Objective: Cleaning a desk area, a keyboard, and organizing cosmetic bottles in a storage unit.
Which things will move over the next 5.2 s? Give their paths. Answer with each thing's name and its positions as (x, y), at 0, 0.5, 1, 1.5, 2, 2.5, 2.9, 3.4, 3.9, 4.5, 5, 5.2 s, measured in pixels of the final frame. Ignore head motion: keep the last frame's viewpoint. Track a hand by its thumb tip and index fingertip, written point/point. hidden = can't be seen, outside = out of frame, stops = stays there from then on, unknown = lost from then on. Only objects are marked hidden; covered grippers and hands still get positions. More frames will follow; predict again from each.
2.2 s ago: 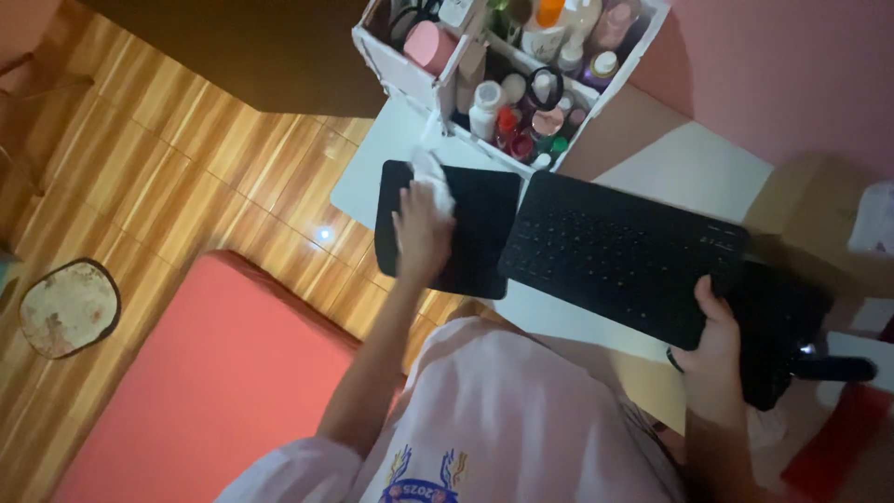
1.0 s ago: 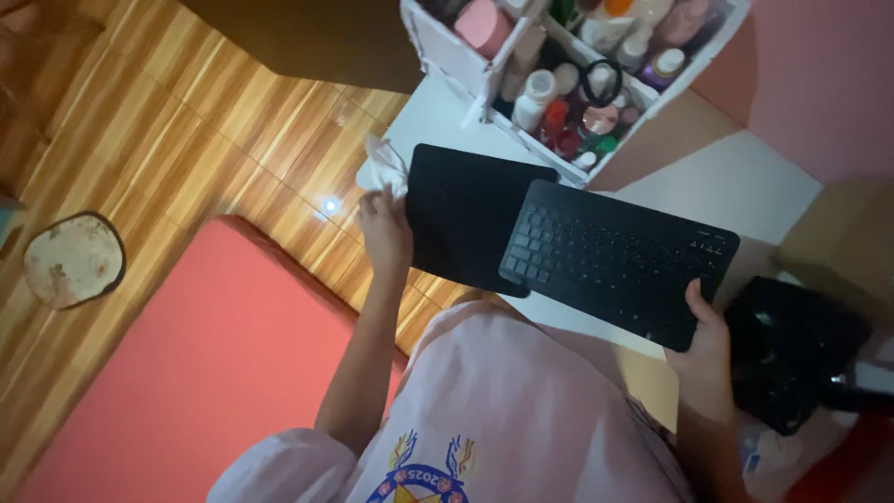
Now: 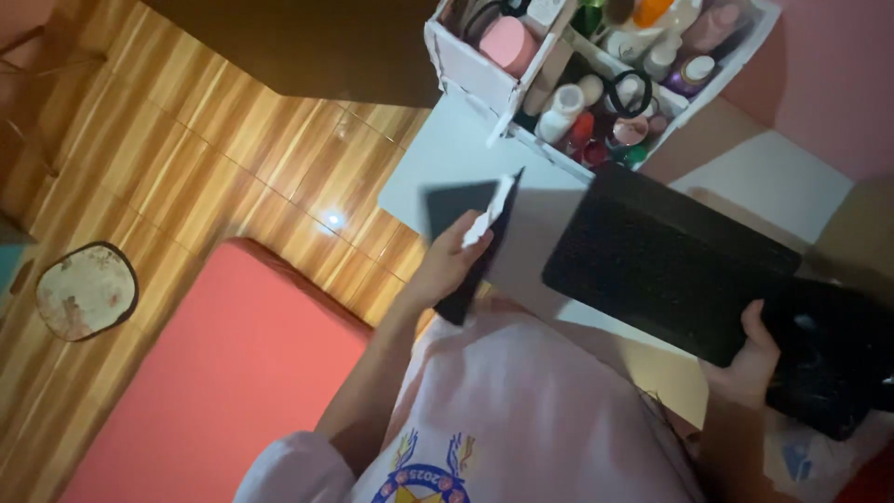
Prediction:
white cleaning wipe: (487, 215) (409, 193) (403, 198) (423, 212) (461, 225) (661, 162) (698, 98) (755, 130) (751, 276) (732, 131) (690, 179) (671, 201)
black wireless keyboard: (668, 268) (623, 271) (495, 243) (518, 244) (569, 267) (772, 369) (743, 430) (787, 462) (788, 456) (823, 459) (818, 385) (825, 271)
black mouse pad: (476, 251) (471, 226) (486, 193) (515, 196) (570, 216) (802, 307) (788, 372) (839, 401) (846, 396) outside (893, 337) (785, 380)
left hand: (490, 234)/(489, 218) (421, 205)/(411, 198) (423, 218)/(414, 205) (441, 229)/(441, 216) (481, 244)/(480, 222) (656, 202)/(642, 175) (713, 165)/(719, 111) (718, 154)/(722, 118) (718, 271)/(781, 261) (716, 212)/(741, 175) (728, 264)/(721, 254) (711, 250)/(706, 237)
right hand: (741, 306)/(716, 289) (717, 294)/(693, 277) (560, 243)/(558, 237) (583, 240)/(576, 231) (631, 259)/(595, 261) (834, 428)/(796, 436) outside outside outside outside (845, 463)/(799, 454) outside/(878, 350)

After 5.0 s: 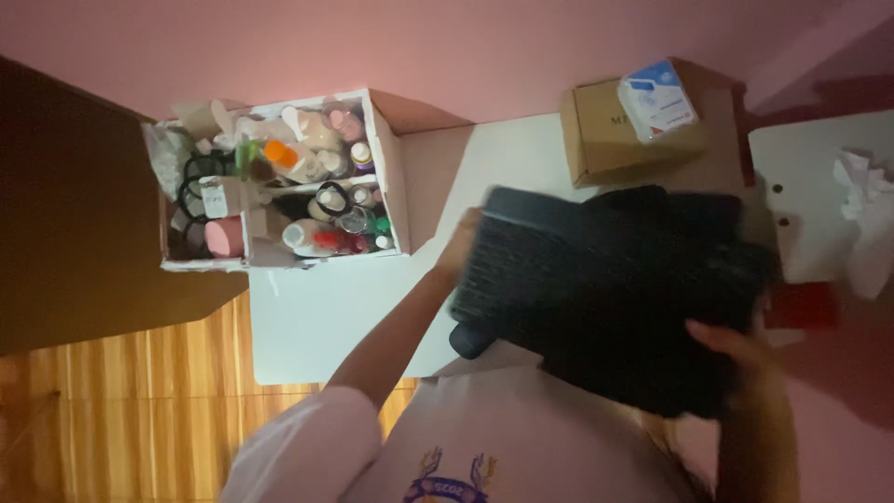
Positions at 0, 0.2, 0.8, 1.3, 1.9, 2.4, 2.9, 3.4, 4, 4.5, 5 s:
white cleaning wipe: (437, 201) (432, 229) (414, 329) (428, 251) (434, 300) (433, 305) (405, 230) (477, 240) (536, 277) (502, 273) (468, 269)
black wireless keyboard: (608, 291) (523, 225) (530, 255) (490, 196) (475, 199) (477, 192) (483, 185) stops
black mouse pad: (615, 224) (553, 325) (504, 210) (474, 142) (468, 145) (473, 141) (485, 129) stops
glossy black pouch: (631, 197) (631, 197) (631, 197) (631, 197) (631, 197) (631, 197) (631, 197) (631, 197) (612, 270) (602, 259) (445, 186)
left hand: (511, 235)/(512, 225) (482, 243)/(482, 228) (443, 260)/(445, 226) (417, 223)/(417, 210) (465, 264)/(461, 207) (462, 254)/(466, 212) (397, 269)/(396, 255) (470, 294)/(486, 268) (512, 286)/(525, 271) (588, 311)/(562, 258) (430, 218)/(418, 200)
right hand: (686, 324)/(656, 341) (640, 244)/(617, 238) (613, 282)/(588, 247) (534, 197)/(540, 177) (516, 198)/(545, 151) (492, 254)/(478, 215) (537, 254)/(541, 251) (595, 283)/(603, 260) (668, 272)/(697, 271) (594, 281)/(609, 278) (504, 273)/(500, 256)

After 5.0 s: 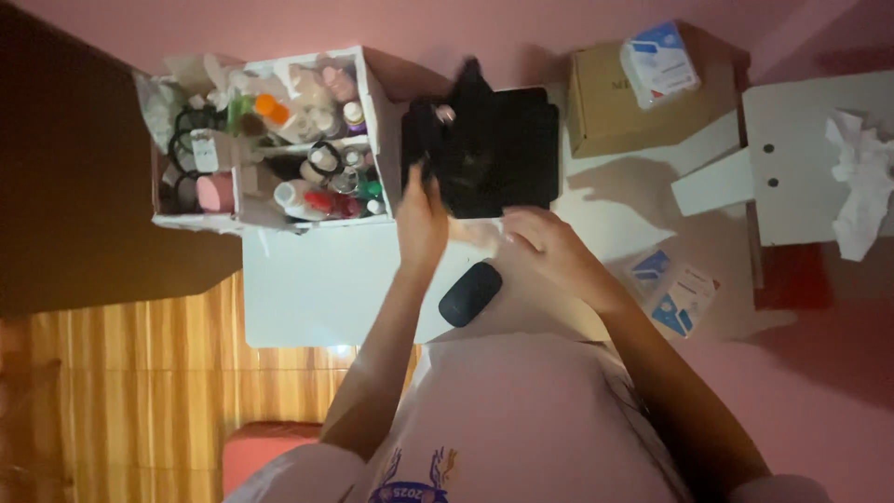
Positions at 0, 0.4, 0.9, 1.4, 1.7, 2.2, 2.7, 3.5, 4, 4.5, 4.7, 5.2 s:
white cleaning wipe: (474, 235) (440, 287) (480, 285) (527, 284) (514, 232) (494, 221) (492, 239) (518, 266) (518, 252) (511, 247) (538, 222) (587, 162)
black computer mouse: (469, 293) (469, 293) (483, 270) (556, 203) (531, 143) (481, 124) (466, 120) stops
glossy black pouch: (454, 140) (408, 149) (410, 136) stops
blue and white plastic case: (684, 299) (684, 299) (684, 299) (684, 299) (677, 271) (641, 252) (596, 205) (591, 185) (581, 92) (594, 53) (613, 36) hidden
blue and white plastic case: (648, 271) (648, 271) (648, 271) (648, 271) (644, 258) (610, 254) (569, 209) (560, 186) (512, 150) (503, 146) (530, 106) (619, 39)
left hand: (436, 182)/(424, 164) (427, 244)/(411, 237) (478, 299)/(467, 248) (563, 236)/(534, 187) (555, 165)/(508, 125) (527, 157)/(491, 106) (515, 179)/(525, 139) (571, 225)/(538, 157) (511, 171)/(488, 136) (501, 164)/(474, 132) (530, 135)/(506, 102) (619, 71)/(579, 32)
right hand: (510, 239)/(506, 222) (428, 204)/(426, 153) (561, 220)/(558, 209) (666, 283)/(707, 270) (636, 284)/(698, 245) (605, 264)/(650, 230) (564, 226)/(612, 185) (563, 196)/(593, 174) (556, 134)/(610, 60) (565, 77)/(617, 10) (577, 42)/(654, 10) (648, 79)/(697, 42)

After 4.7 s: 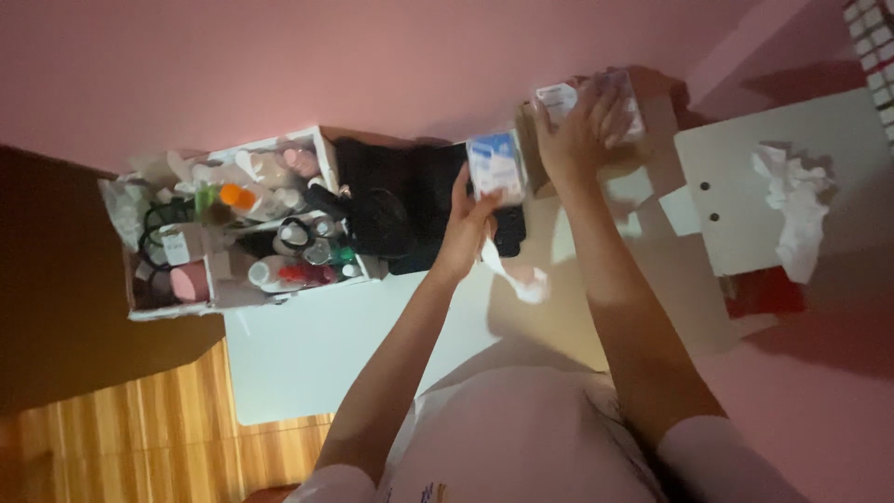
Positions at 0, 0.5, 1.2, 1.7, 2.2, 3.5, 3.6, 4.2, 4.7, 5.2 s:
white cleaning wipe: (517, 277) (556, 215) (599, 193) (735, 292) (452, 283) (424, 286) (422, 286) (361, 317) (307, 343) (324, 344)
blue and white plastic case: (494, 168) (571, 98) (559, 126) stops
left hand: (497, 197)/(472, 166) (572, 131)/(530, 98) (584, 227)/(597, 205) (666, 297)/(666, 251) (492, 333)/(459, 304) (416, 328)/(364, 312) (467, 345)/(424, 312) (373, 352)/(339, 332) (313, 357)/(285, 342) (361, 380)/(335, 346)
right hand: (529, 105)/(597, 71) (602, 131)/(642, 95) (639, 303)/(618, 281) (732, 349)/(722, 320) (635, 332)/(607, 318) (504, 289)/(502, 253) (502, 293)/(506, 255) (471, 307)/(513, 247) (477, 298)/(514, 244) (475, 294)/(517, 246)

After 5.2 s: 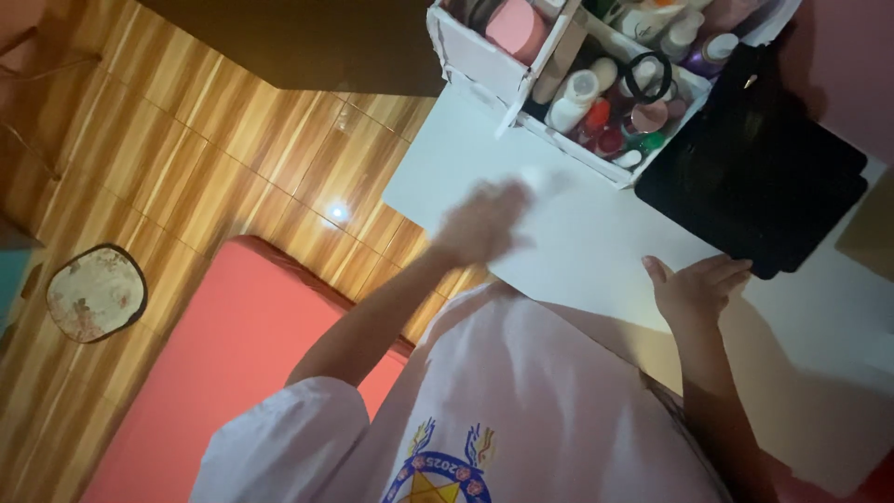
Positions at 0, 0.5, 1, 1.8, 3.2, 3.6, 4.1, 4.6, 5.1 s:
white cleaning wipe: (532, 182) (637, 253) (415, 123) (483, 143) (889, 405) (853, 328) (782, 294) (709, 258) (755, 246)
left hand: (537, 244)/(538, 193) (614, 303)/(617, 253) (463, 157)/(419, 132) (516, 176)/(480, 147) (836, 446)/(869, 402) (819, 374)/(831, 324) (884, 405)/(887, 365) (676, 314)/(686, 275) (741, 313)/(741, 269)
right hand: (646, 259)/(736, 254) (652, 260)/(743, 256) (638, 265)/(719, 250) (769, 388)/(788, 369) (822, 441)/(849, 437) (810, 442)/(853, 432) (799, 462)/(866, 455) (762, 400)/(811, 381) (713, 404)/(799, 384)

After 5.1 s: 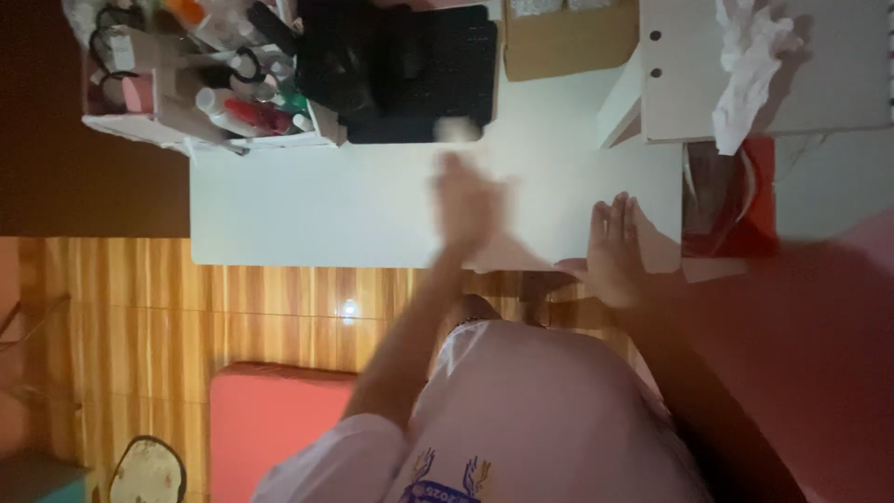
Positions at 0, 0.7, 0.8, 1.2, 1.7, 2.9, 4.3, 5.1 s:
white cleaning wipe: (455, 136) (603, 167) (600, 183) (570, 97) (383, 161) (260, 167) (331, 205) (332, 181)
left hand: (500, 186)/(460, 158) (575, 212)/(598, 171) (572, 231)/(583, 190) (585, 145)/(566, 112) (400, 211)/(391, 194) (305, 182)/(274, 176) (338, 249)/(323, 212) (338, 238)/(334, 200)
right hand: (556, 267)/(606, 205) (557, 248)/(608, 198) (576, 230)/(607, 197) (598, 233)/(625, 193) (562, 229)/(567, 205) (419, 216)/(419, 189) (394, 230)/(413, 167) (392, 233)/(413, 170)

